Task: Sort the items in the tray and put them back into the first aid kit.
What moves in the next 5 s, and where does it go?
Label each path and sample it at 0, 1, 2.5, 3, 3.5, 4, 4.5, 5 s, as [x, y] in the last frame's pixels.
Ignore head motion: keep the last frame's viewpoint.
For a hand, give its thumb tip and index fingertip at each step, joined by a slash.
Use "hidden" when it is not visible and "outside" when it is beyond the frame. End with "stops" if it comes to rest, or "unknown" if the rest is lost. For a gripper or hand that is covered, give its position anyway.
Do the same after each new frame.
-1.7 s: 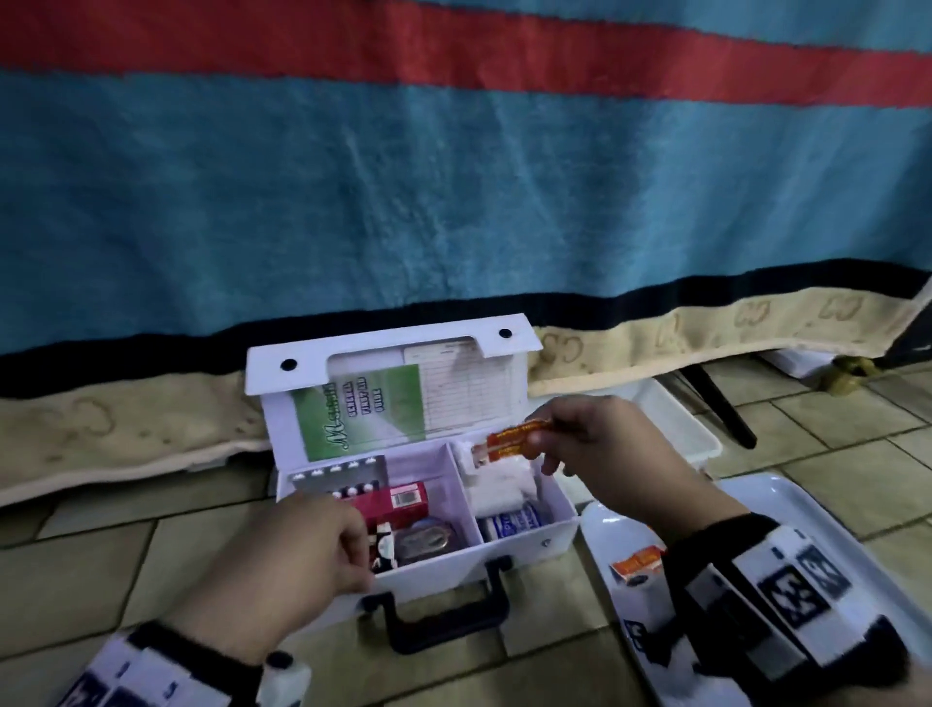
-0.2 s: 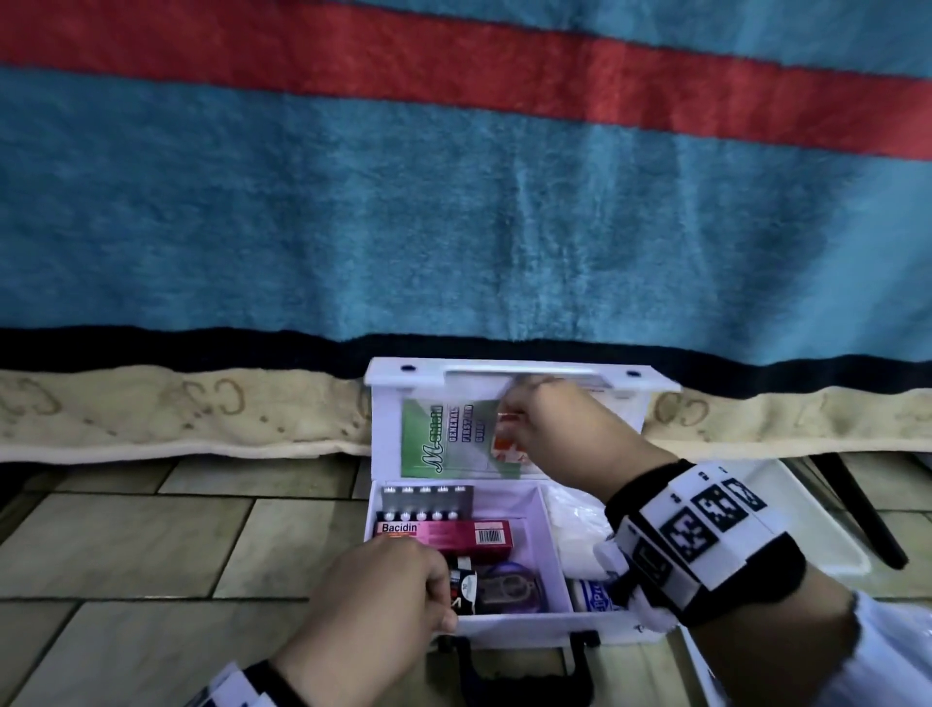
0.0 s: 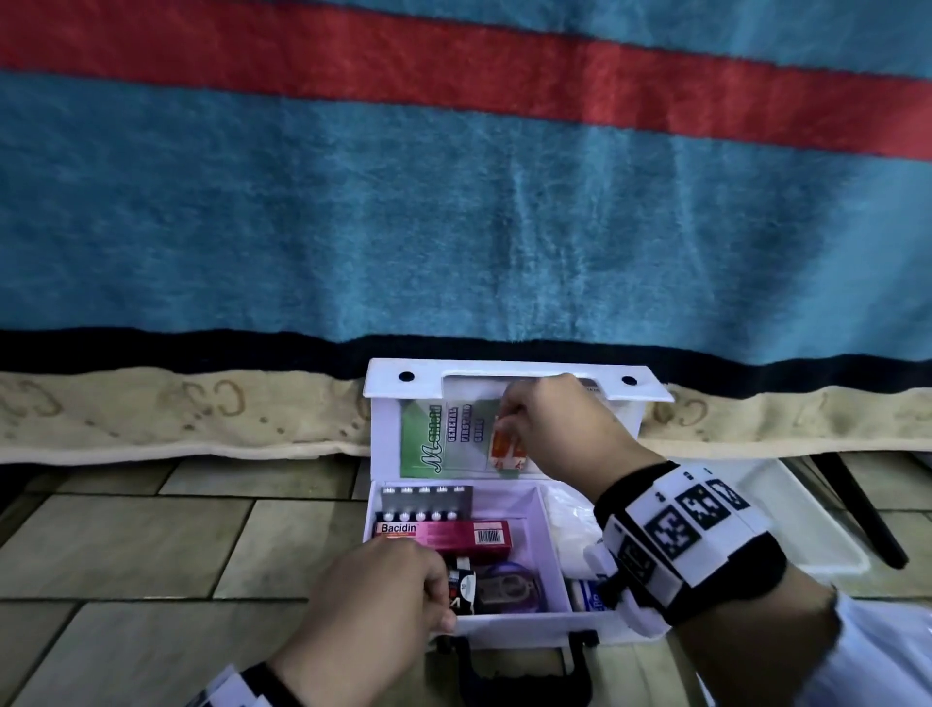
orange adhesive bandage strip: hidden hidden [599, 477] [547, 415] [540, 439] stops
left hand: [465, 596]/[440, 608] [461, 597]/[438, 605] [457, 602]/[436, 613] [459, 602]/[443, 604] [462, 596]/[445, 589] [455, 594]/[436, 611] [454, 593]/[431, 609] [456, 612]/[438, 622]
right hand: [503, 420]/[497, 425] [603, 427]/[586, 410] [611, 490]/[610, 481] [552, 399]/[533, 390] [546, 404]/[526, 404] [559, 405]/[523, 409] [781, 557]/[760, 536] [805, 694]/[770, 668]

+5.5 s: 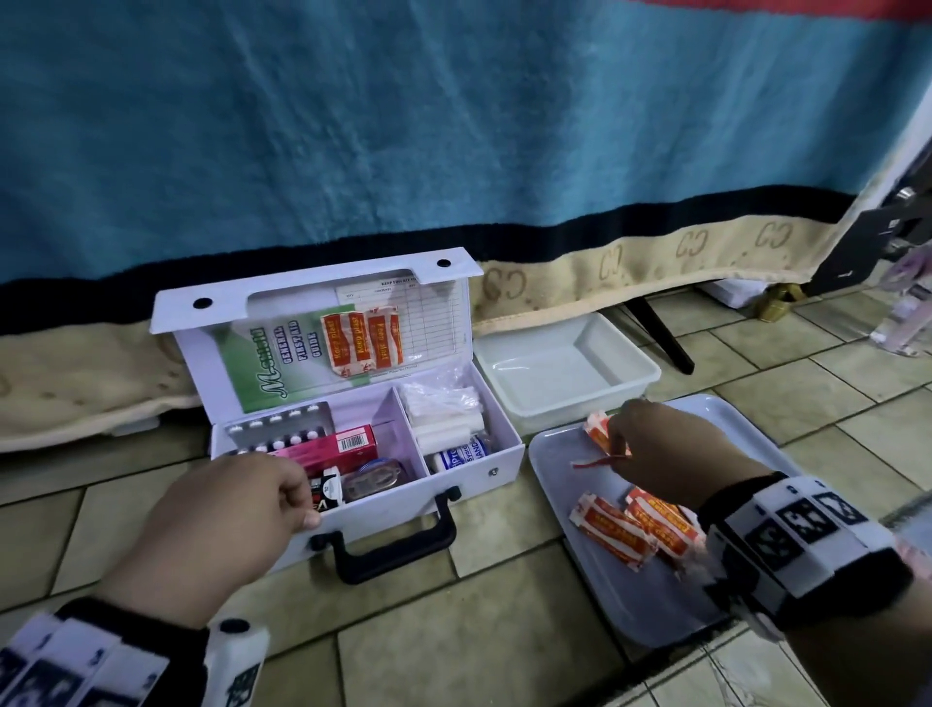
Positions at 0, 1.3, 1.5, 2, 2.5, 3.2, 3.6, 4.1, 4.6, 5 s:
orange adhesive bandage strip: [600, 462] [427, 305] [422, 324] [418, 338] stops
orange adhesive bandage strip: [601, 431] hidden hidden hidden hidden [619, 443] [612, 446] [571, 381] [437, 317] [432, 263]
left hand: [324, 513]/[300, 522] [325, 497]/[307, 506] [328, 494]/[304, 502] [328, 499]/[305, 508] [328, 506]/[305, 514] [331, 516]/[306, 524] [328, 515]/[307, 525] [330, 514]/[310, 522] [328, 506]/[304, 517] [327, 501]/[307, 509]
right hand: [605, 455]/[615, 458] [434, 288]/[409, 299] [420, 283]/[393, 274] [410, 299]/[388, 294] [408, 302]/[391, 295] [619, 450]/[636, 455] [626, 454]/[636, 440] [565, 387]/[569, 410] [434, 346]/[429, 344] [427, 283]/[422, 273]

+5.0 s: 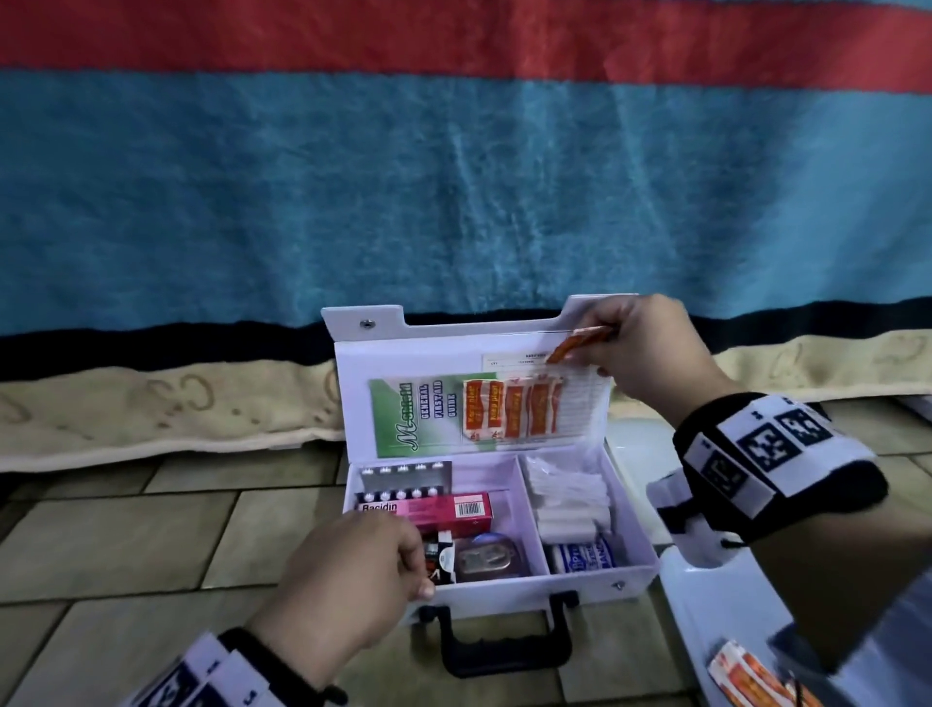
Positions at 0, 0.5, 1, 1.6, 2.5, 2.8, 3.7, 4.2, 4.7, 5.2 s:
orange adhesive bandage strip: [578, 343] [566, 364] [574, 377] [569, 384] [569, 408] stops
orange adhesive bandage strip: hidden hidden hidden hidden hidden hidden [837, 701] outside [876, 651] [533, 444]
orange adhesive bandage strip: hidden hidden hidden hidden hidden hidden outside [809, 697] [826, 590] [389, 456]
left hand: [437, 570]/[418, 574] [436, 570]/[414, 574] [436, 570]/[414, 574] [435, 574]/[413, 581] [435, 578]/[416, 582] [434, 577]/[411, 584] [741, 668]/[742, 652] [730, 636]/[753, 638] [764, 570]/[774, 566] [387, 446]/[396, 436]
right hand: [565, 358]/[565, 350] [558, 348]/[566, 369] [580, 365]/[575, 366] [576, 349]/[560, 354] [572, 354]/[552, 354] [596, 373]/[572, 358] outside/[823, 659] outside/[869, 694] [921, 666]/outside [525, 455]/[535, 450]

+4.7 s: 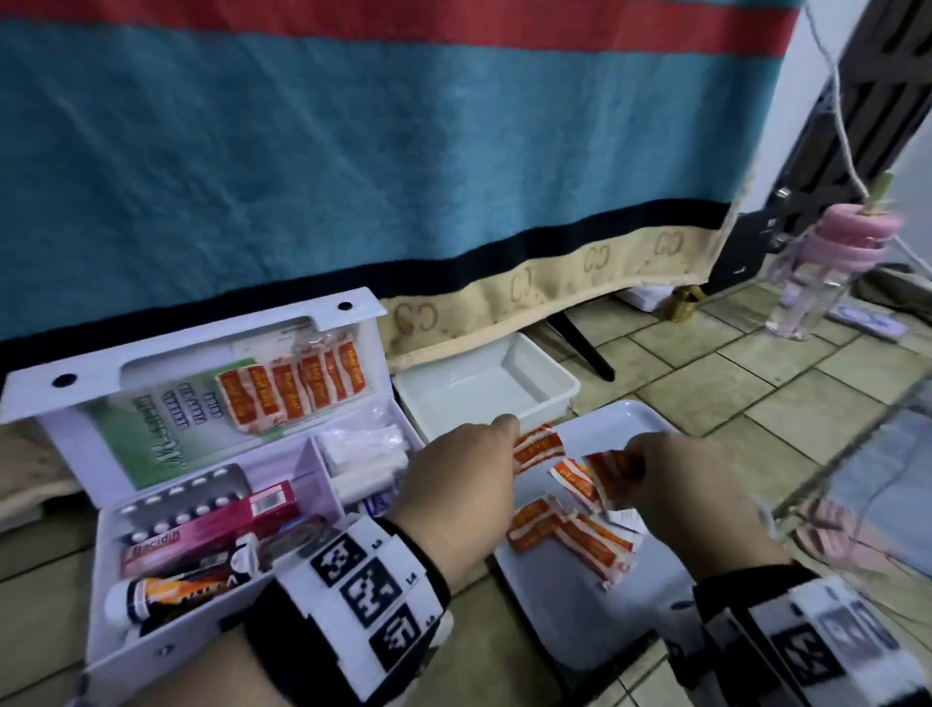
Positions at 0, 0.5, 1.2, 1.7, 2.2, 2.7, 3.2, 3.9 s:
orange adhesive bandage strip: [597, 478] [283, 415] [97, 385] [93, 387] [93, 395] [103, 410] [92, 428] [100, 440]
orange adhesive bandage strip: [536, 448] [101, 482] [27, 489] [12, 498] [14, 502] [20, 504] [16, 505] [33, 502]
left hand: [506, 451]/[510, 445] [108, 472]/[128, 458] [41, 478]/[48, 483] [42, 487]/[25, 496] [44, 485]/[29, 497] [45, 490]/[30, 502] [46, 490]/[4, 510] [51, 491]/[50, 499]
right hand: [620, 476]/[630, 489] [277, 428]/[289, 420] [108, 389]/[100, 396] [87, 375]/[68, 387] [88, 419]/[82, 396] [130, 402]/[80, 397] [130, 401]/[60, 391] [129, 399]/[67, 396]

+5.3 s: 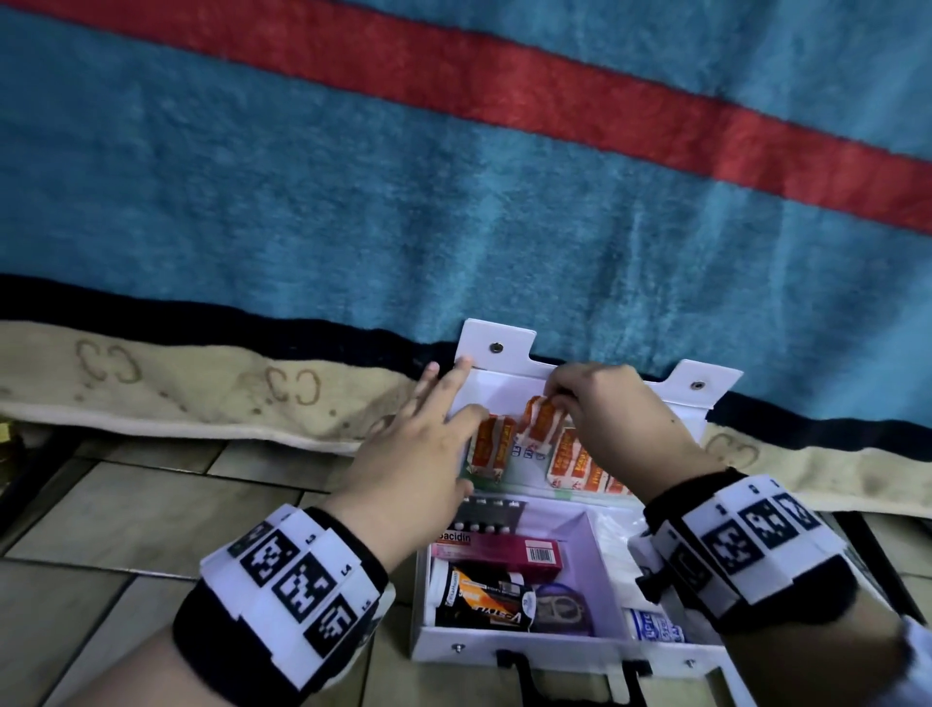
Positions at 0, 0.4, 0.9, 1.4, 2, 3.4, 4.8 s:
orange adhesive bandage strip: [542, 421] [544, 418] [533, 421] [535, 423] [530, 422] [532, 449] [543, 450]
left hand: [474, 475]/[494, 410] [469, 472]/[493, 407] [473, 471]/[496, 400] [473, 472]/[497, 405] [473, 473]/[499, 405] [474, 474]/[499, 405] outside
right hand: [560, 397]/[545, 403] [593, 414]/[555, 408] [542, 414]/[536, 416] [551, 415]/[515, 410] [539, 427]/[511, 390] [552, 421]/[516, 393] outside

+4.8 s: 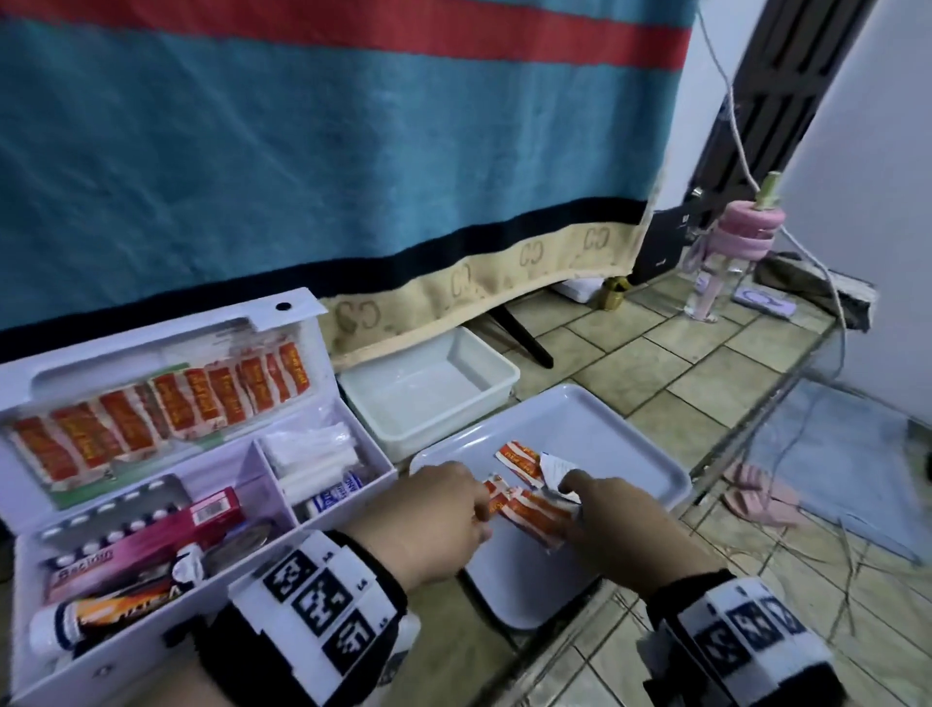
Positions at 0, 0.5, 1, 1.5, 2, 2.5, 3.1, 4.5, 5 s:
orange adhesive bandage strip: [495, 494] [479, 478] [476, 460] [470, 450] [328, 435] [399, 440] [280, 441] [164, 466] [165, 466]
orange adhesive bandage strip: [536, 515] [538, 510] [535, 497] [536, 466] [510, 460] [518, 467] [412, 412] [193, 386] [196, 403]
orange and white bandage strip: [527, 464] [527, 464] [526, 458] [524, 451] [523, 475] [526, 472] [501, 492] hidden hidden
left hand: [492, 524]/[489, 513] [487, 527]/[477, 506] [458, 466]/[474, 471] [454, 445]/[470, 428] [339, 423]/[342, 414] [409, 433]/[392, 437] [286, 426]/[290, 420] [165, 448]/[174, 446] [168, 449]/[172, 446]
right hand: [541, 512]/[554, 485] [574, 492]/[570, 496] [565, 489]/[558, 480] [527, 483]/[566, 470] [496, 455]/[535, 487] [515, 471]/[522, 460] [410, 428]/[414, 421] [198, 377]/[182, 377] [191, 375]/[160, 387]

